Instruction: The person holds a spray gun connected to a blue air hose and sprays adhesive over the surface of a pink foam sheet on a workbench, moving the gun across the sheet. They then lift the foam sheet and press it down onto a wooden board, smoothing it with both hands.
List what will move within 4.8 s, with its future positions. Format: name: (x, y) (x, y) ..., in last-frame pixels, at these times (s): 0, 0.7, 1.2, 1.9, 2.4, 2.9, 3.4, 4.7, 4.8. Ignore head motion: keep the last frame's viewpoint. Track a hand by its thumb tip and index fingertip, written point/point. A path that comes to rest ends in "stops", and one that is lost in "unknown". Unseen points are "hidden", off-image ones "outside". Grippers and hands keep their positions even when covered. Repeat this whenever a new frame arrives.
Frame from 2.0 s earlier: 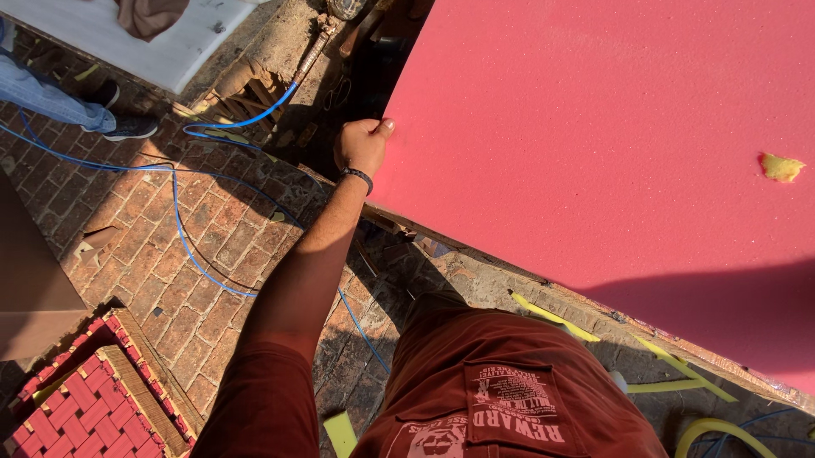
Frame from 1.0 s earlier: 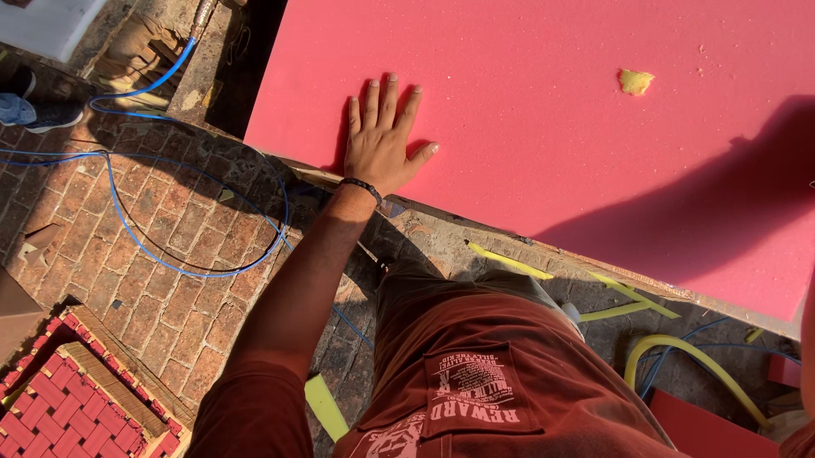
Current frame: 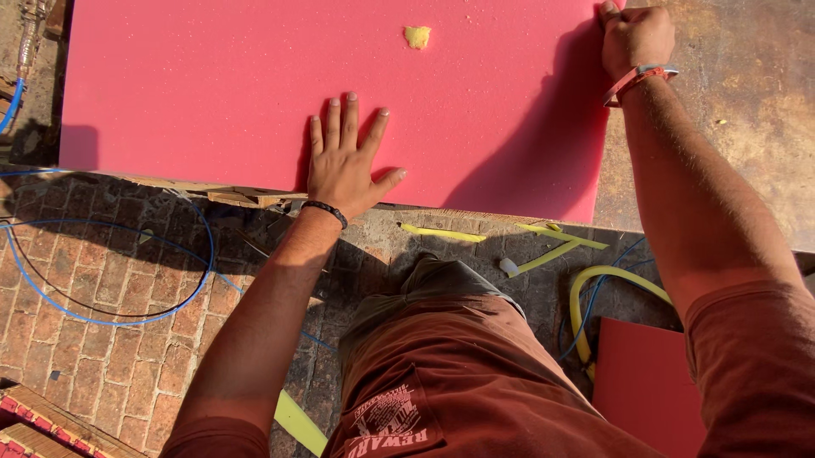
large pink foam sheet: (344, 76) (319, 81) (314, 99) (372, 82) (378, 65) (344, 28) (369, 5) stops
left hand: (405, 172)/(382, 107) (550, 211)/(517, 131) (535, 201)/(525, 137) (507, 193)/(490, 135) (500, 189)/(495, 135) (486, 185)/(494, 126) (443, 271)/(436, 256) (311, 264)/(304, 254) (290, 255)/(283, 245)
right hand: outside/(603, 8) outside/(578, 22) (544, 78)/(548, 39) (517, 159)/(480, 133) (503, 166)/(473, 140) (502, 158)/(469, 134) (438, 197)/(382, 150) (307, 195)/(255, 139) (283, 191)/(231, 132)

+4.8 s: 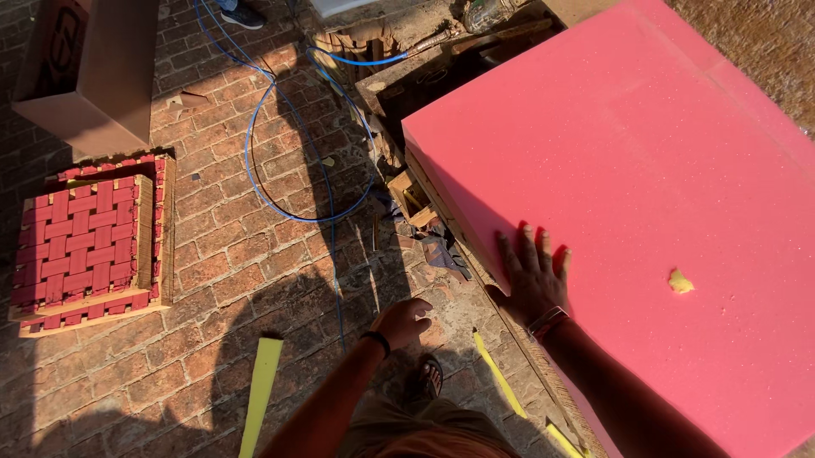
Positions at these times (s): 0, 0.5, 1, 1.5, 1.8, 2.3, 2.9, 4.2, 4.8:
large pink foam sheet: (637, 216) (637, 216) (652, 234) (647, 251) (670, 290) stops
left hand: (434, 320)/(433, 306) (394, 239)/(396, 230) (419, 206)/(429, 177) (395, 191)/(404, 175) (407, 164)/(415, 153) (470, 200)/(496, 177) (481, 196)/(503, 162) (536, 170)/(560, 135) (533, 168)/(555, 129)
right hand: (483, 288)/(498, 229) (414, 172)/(415, 106) (434, 164)/(427, 151) (432, 184)/(434, 166) (430, 154)/(453, 132) (473, 195)/(510, 172) (479, 216)/(514, 187) (621, 99)/(675, 74) (570, 95)/(630, 68)

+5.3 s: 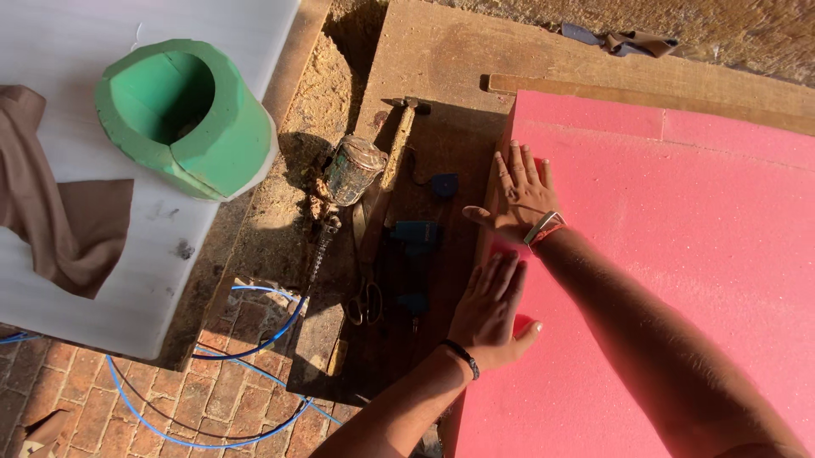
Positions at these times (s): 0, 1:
left hand: (538, 325)/(519, 257) (484, 369)/(499, 331)
right hand: (467, 219)/(502, 153) (462, 384)/(487, 319)

